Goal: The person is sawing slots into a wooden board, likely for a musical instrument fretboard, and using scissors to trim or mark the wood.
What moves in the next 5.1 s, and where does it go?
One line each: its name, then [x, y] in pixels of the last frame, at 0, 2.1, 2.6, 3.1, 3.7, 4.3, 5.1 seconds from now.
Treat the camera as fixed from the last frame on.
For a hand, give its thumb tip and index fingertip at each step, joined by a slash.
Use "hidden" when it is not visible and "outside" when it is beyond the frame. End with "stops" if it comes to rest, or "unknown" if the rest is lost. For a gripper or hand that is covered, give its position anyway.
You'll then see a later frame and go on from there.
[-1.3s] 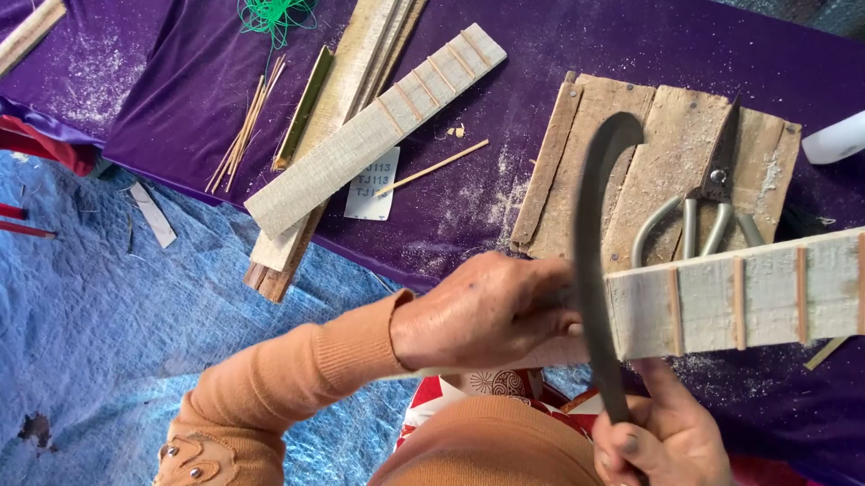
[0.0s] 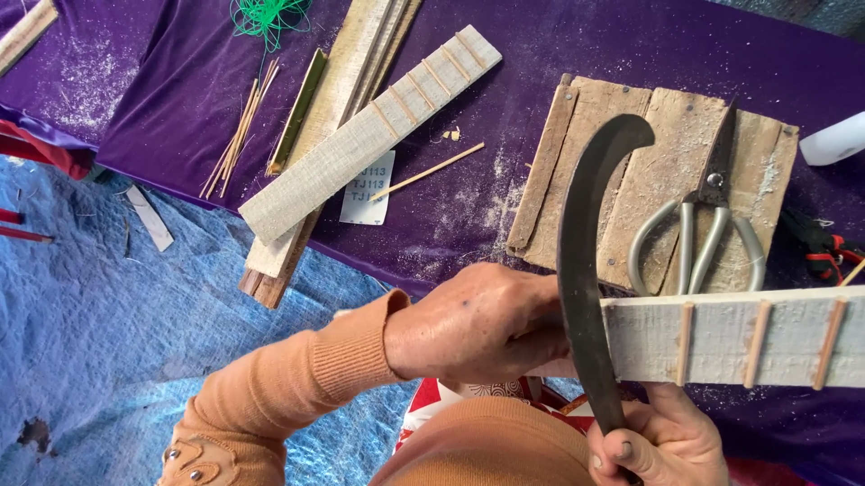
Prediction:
pale wooden fretboard with four frets: [676, 340] [602, 247] [711, 337] [706, 313] [691, 330] [714, 339] [663, 331]
curved sickle knife with wrapped handle: [592, 351] hidden [618, 331] [680, 348] [700, 349] [694, 352] [688, 340]
left hand: [562, 350]/[579, 337] [591, 338]/[607, 323] [592, 367]/[591, 336] [606, 328]/[623, 303] [617, 336]/[647, 303] [614, 343]/[635, 320] [609, 344]/[619, 313]

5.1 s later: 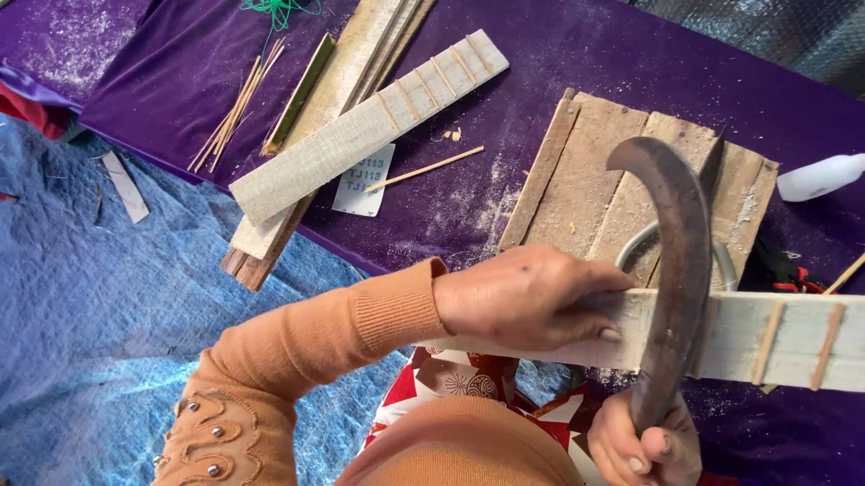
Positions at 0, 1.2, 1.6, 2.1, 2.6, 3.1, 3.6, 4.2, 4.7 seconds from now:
pale wooden fretboard with four frets: [655, 332] [631, 284] [671, 326] [689, 343] [690, 343] [687, 343] [601, 262] [572, 229] [553, 220]
curved sickle knife with wrapped handle: [672, 344] hidden [648, 366] [634, 362] [634, 360] [629, 357] outside outside outside
left hand: [604, 341]/[615, 313] [602, 300]/[596, 267] [616, 324]/[605, 317] [623, 333]/[638, 320] [623, 336]/[642, 318] [618, 332]/[636, 319] [568, 251]/[580, 233] [555, 221]/[562, 204] [551, 210]/[554, 192]

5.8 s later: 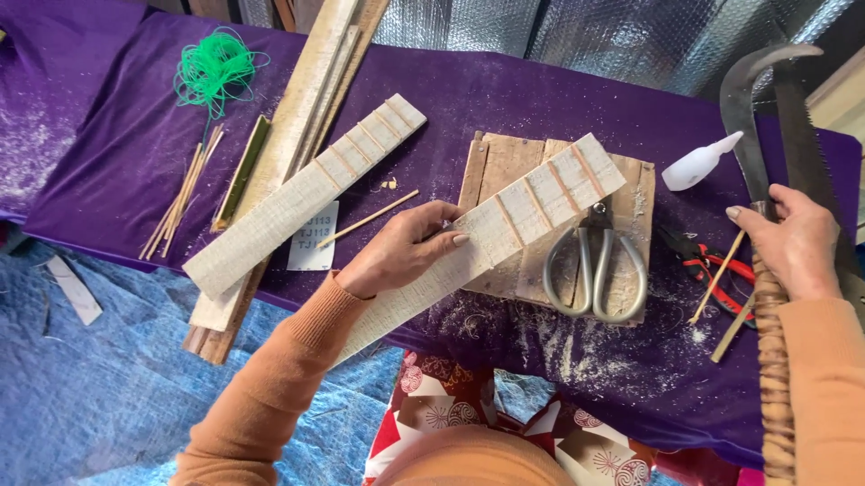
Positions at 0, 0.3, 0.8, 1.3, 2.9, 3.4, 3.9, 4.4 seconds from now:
pale wooden fretboard with four frets: [470, 246] [471, 245] [492, 252] [492, 245] [492, 241] [493, 242] [473, 240] [486, 239]
hand saw with wooden handle: [815, 182] [815, 182] [815, 182] [830, 233] hidden hidden [547, 273] [610, 272]
left hand: [463, 242]/[465, 224] [460, 242]/[463, 224] [469, 247]/[476, 233] [480, 236]/[483, 218] [486, 273]/[472, 214] [488, 272]/[471, 213] [475, 278]/[455, 234] [574, 466]/[589, 452]
right hand: [739, 218]/[776, 194] [777, 208]/[788, 195] [597, 338]/[585, 303] [856, 354]/outside unknown

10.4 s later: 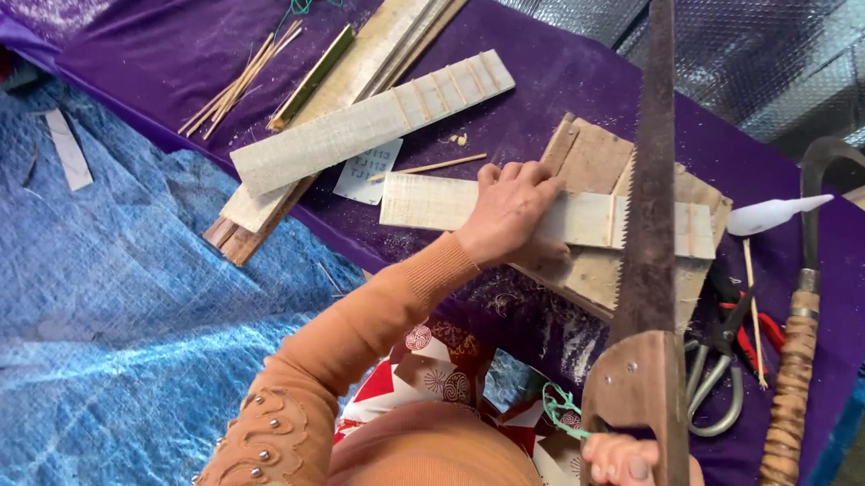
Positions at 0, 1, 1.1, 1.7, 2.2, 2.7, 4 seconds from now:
hand saw with wooden handle: [649, 257] [603, 237] [603, 238] [601, 233] [605, 233] [604, 232] [608, 224]
right hand: [630, 466]/[631, 478] [601, 412]/[593, 437] [600, 413]/[592, 438] [597, 406]/[589, 429] [602, 406]/[598, 430] [602, 400]/[597, 425] [607, 390]/[600, 417]

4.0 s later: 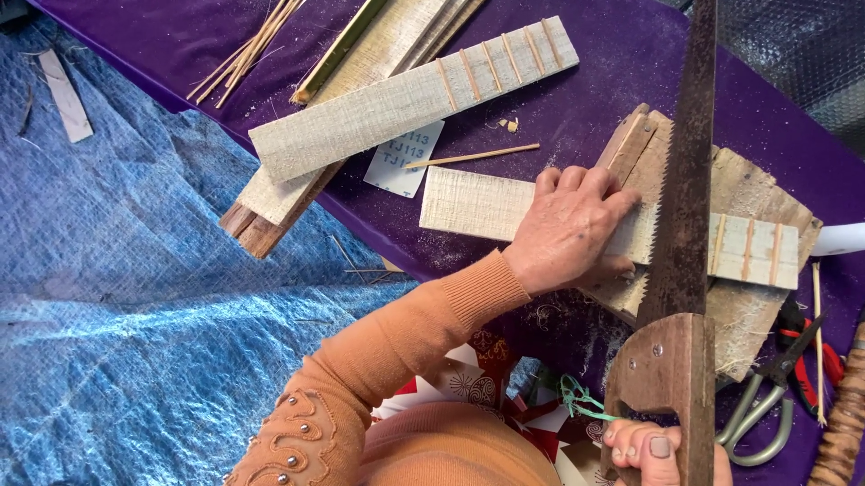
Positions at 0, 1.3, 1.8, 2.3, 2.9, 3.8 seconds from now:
hand saw with wooden handle: [680, 243] [673, 246] [676, 245] [677, 244] [675, 232] [680, 213]
right hand: [662, 435]/[651, 461] [651, 435]/[645, 462] [653, 424]/[640, 458] [661, 412]/[648, 441] [655, 419]/[644, 452] [670, 406]/[664, 400]

